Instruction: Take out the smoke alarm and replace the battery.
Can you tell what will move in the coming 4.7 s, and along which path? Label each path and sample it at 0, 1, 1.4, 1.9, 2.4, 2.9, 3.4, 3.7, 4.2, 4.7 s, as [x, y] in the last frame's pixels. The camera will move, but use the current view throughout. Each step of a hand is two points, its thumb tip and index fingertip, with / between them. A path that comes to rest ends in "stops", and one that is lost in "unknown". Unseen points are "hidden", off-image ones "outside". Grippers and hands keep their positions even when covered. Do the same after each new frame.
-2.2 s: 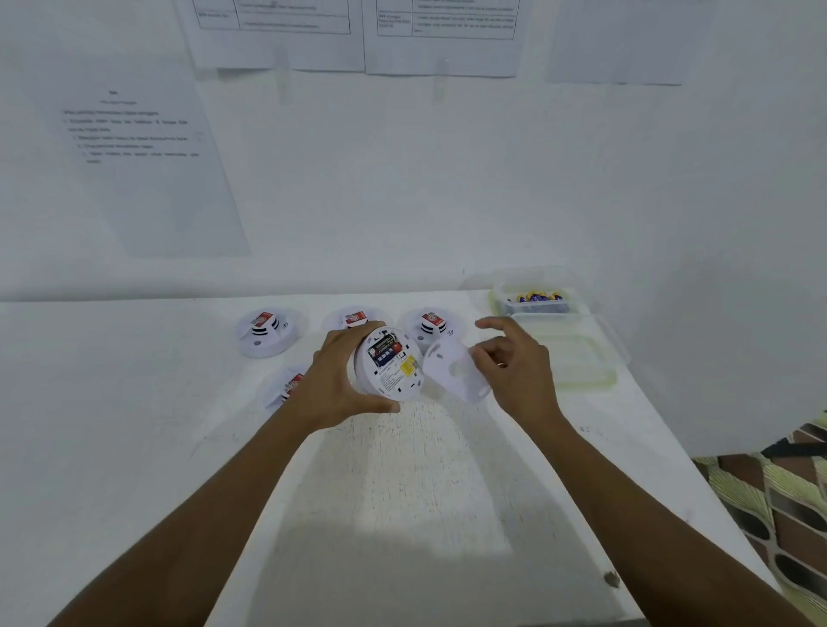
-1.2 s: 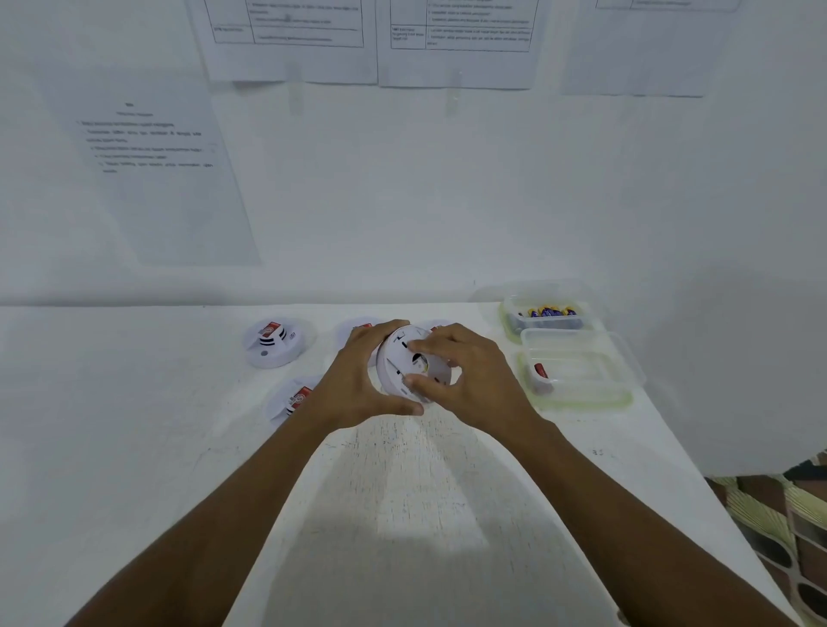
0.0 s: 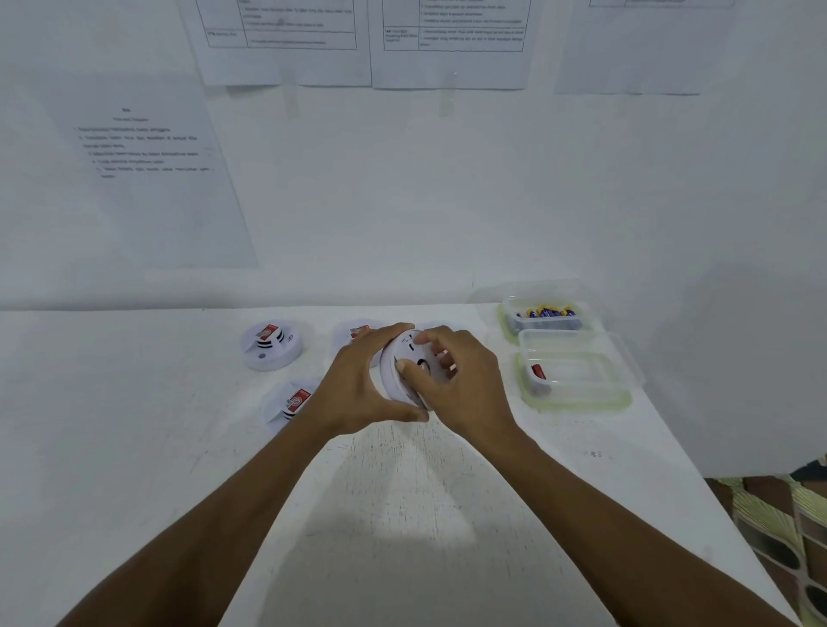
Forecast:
round white smoke alarm: [404, 367] [409, 363] [413, 359] [410, 351] [427, 346] [423, 341] [433, 357] [432, 361] [431, 371] [425, 391]
white plastic mounting plate: [417, 365] [423, 357] [426, 353] [419, 343] hidden hidden hidden hidden hidden hidden
left hand: [412, 405]/[405, 340] [430, 398]/[412, 332] [419, 396]/[408, 330] [440, 386]/[425, 321] [455, 372]/[415, 306] [434, 367]/[409, 323] [422, 369]/[417, 323] [415, 366]/[411, 335] [417, 376]/[416, 342] [412, 396]/[410, 364]
right hand: [398, 360]/[414, 339] [404, 349]/[427, 330] [408, 342]/[430, 320] [406, 341]/[422, 319] [434, 334]/[459, 297] [449, 346]/[456, 324] [458, 349]/[456, 333] [444, 373]/[453, 338] [429, 390]/[446, 349] [422, 408]/[439, 368]

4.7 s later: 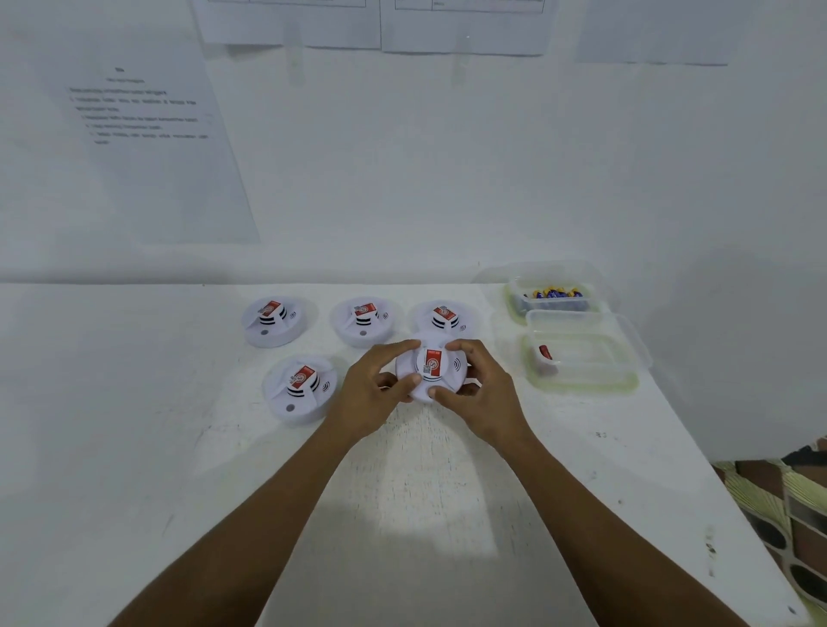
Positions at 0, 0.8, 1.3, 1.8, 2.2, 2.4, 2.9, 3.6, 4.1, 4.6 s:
left hand: [418, 374]/[417, 342] [415, 385]/[411, 352] [415, 387]/[412, 352] [415, 389]/[412, 354] [415, 389]/[412, 355] [415, 389]/[412, 354] [415, 389]/[412, 355] [415, 389]/[412, 355] [415, 390]/[412, 355] [421, 393]/[415, 356]
right hand: [428, 387]/[446, 347] [440, 392]/[446, 358] [449, 386]/[446, 358] [449, 387]/[447, 360] [450, 387]/[446, 361] [450, 388]/[446, 362] [449, 387]/[447, 361] [447, 387]/[450, 361] [446, 388]/[449, 360] [443, 393]/[449, 360]

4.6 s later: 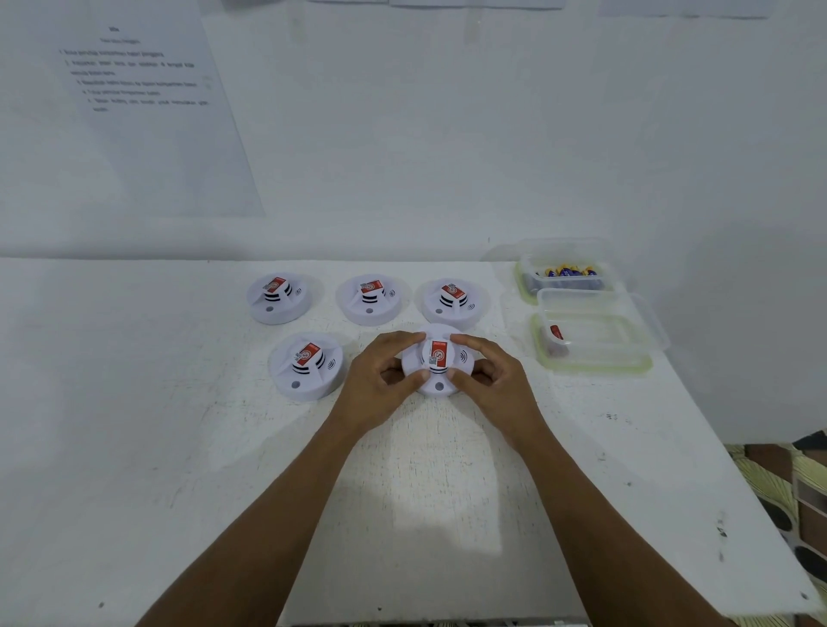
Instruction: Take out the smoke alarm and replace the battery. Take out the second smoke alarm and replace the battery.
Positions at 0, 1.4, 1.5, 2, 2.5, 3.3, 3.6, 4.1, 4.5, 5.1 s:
round white smoke alarm: [306, 363] [303, 366] [300, 366] [302, 357] [310, 352] [295, 343] [278, 345] [239, 348] [273, 341] [395, 348]
white plastic mounting plate: hidden hidden hidden [312, 355] [322, 349] [307, 339] [297, 329] [335, 367] [337, 376] [337, 376]
blue and yellow battery: hidden hidden hidden hidden hidden hidden [265, 329] [226, 329] [261, 319] [393, 323]
blue and yellow battery: hidden hidden hidden hidden hidden hidden [281, 338] [241, 340] [276, 331] [402, 337]
left hand: [427, 370]/[422, 332] [306, 402]/[299, 341] [304, 400]/[298, 344] [299, 397]/[295, 323] [311, 401]/[312, 306] [302, 389]/[308, 305] [289, 390]/[291, 308] [244, 396]/[247, 312] [271, 388]/[277, 297] [402, 403]/[412, 308]
right hand: [450, 370]/[457, 337] [379, 370]/[373, 351] [350, 391]/[345, 361] [342, 354]/[358, 322] [338, 353]/[337, 327] [289, 373]/[310, 299] [302, 346]/[301, 295] [348, 349]/[334, 328] [290, 331]/[298, 304] [391, 326]/[412, 287]

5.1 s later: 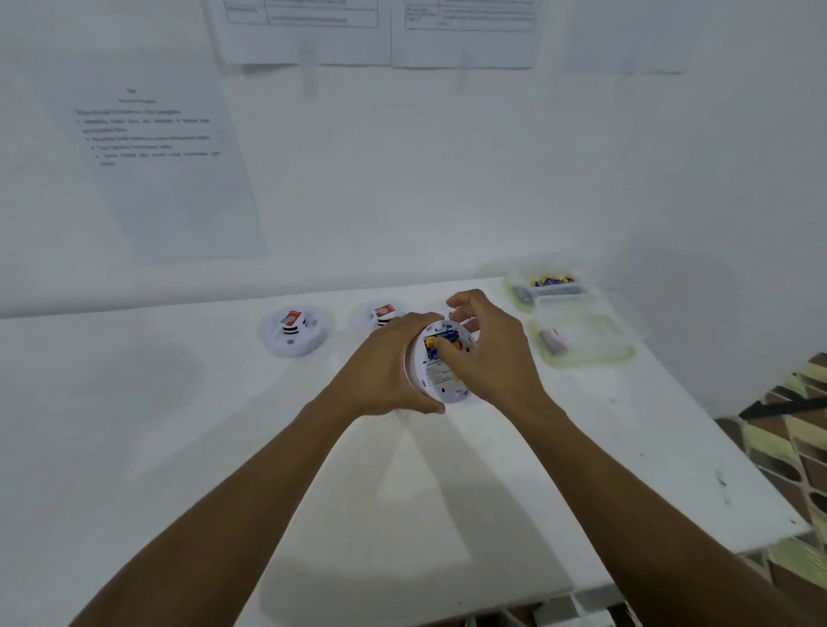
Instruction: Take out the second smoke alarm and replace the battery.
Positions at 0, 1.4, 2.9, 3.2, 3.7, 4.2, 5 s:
round white smoke alarm: [441, 361] [535, 332] [545, 320] [547, 316] [544, 311] [540, 308] [520, 285]
blue and yellow battery: [442, 337] [541, 299] hidden hidden [567, 334] stops
blue and yellow battery: [442, 350] [532, 323] [536, 313] [547, 305] [593, 311] [576, 333] [576, 333]
left hand: [452, 409]/[445, 324] [552, 367]/[533, 299] [559, 354]/[543, 288] [560, 350]/[541, 285] [555, 350]/[537, 279] [551, 347]/[533, 276] [530, 320]/[514, 257]
right hand: [434, 341]/[447, 305] [543, 305]/[548, 281] [552, 311]/[546, 311] [559, 292]/[568, 296] [596, 303]/[601, 296] [577, 330]/[579, 321] [526, 287]/[525, 286]

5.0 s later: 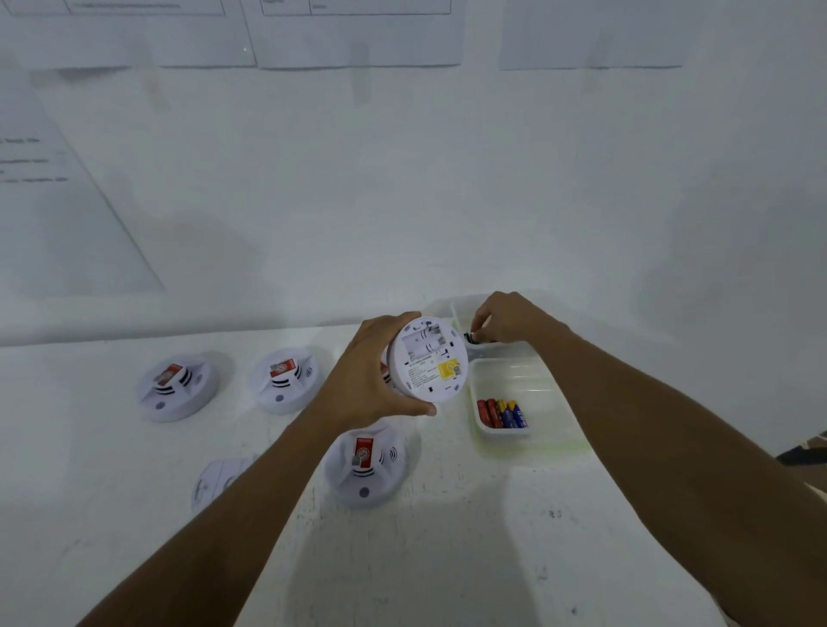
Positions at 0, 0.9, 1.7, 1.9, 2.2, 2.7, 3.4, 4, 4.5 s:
round white smoke alarm: [428, 359] [426, 370] [403, 356] [404, 350] [408, 344] [409, 345] [424, 362] [415, 413] [238, 444]
black battery: [472, 337] [440, 346] [400, 344] [400, 337] [404, 332] [407, 334] [420, 353] [413, 401] [240, 429]
black battery: hidden hidden hidden hidden hidden hidden [428, 332] [413, 383] [234, 414]
left hand: [437, 408]/[423, 321] [444, 419]/[422, 328] [420, 401]/[397, 315] [417, 400]/[395, 308] [421, 389]/[396, 306] [422, 391]/[400, 309] [443, 412]/[422, 321] [435, 467]/[413, 364] [245, 513]/[242, 393]
right hand: [472, 338]/[474, 335] [455, 333]/[461, 338] [438, 332]/[427, 322] [478, 317]/[474, 313] [465, 336]/[476, 322] [470, 342]/[470, 325] [434, 343]/[436, 329] [398, 397]/[424, 362] [282, 411]/[292, 397]

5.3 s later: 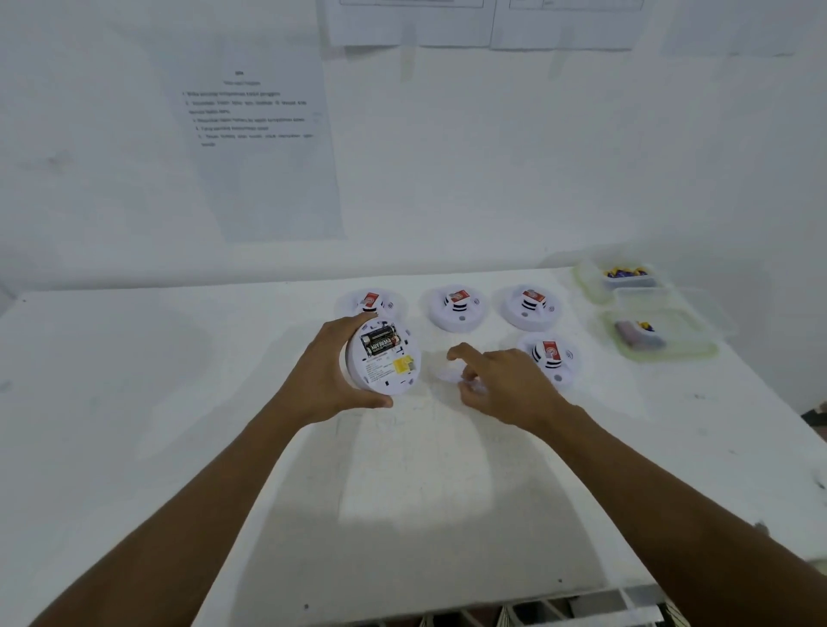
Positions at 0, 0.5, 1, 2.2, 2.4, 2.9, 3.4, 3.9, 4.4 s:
round white smoke alarm: [384, 357] [447, 349] [454, 338] [464, 317] [473, 318] [469, 308] [470, 307] [465, 299] [464, 309]
white plastic mounting plate: [460, 372] [461, 344] [466, 335] hidden hidden hidden hidden hidden hidden
left hand: [393, 407]/[378, 317] [462, 398]/[450, 322] [473, 382]/[457, 314] [469, 356]/[451, 278] [470, 359]/[454, 278] [468, 348]/[448, 269] [470, 345]/[454, 271] [457, 312]/[445, 270] [449, 320]/[440, 284]
right hand: [462, 382]/[452, 355] [476, 332]/[471, 320] [453, 344]/[462, 317] [479, 306]/[489, 262] [494, 296]/[500, 268] [496, 296]/[497, 277] [498, 295]/[489, 279] [470, 319]/[483, 279] [464, 326]/[482, 285]

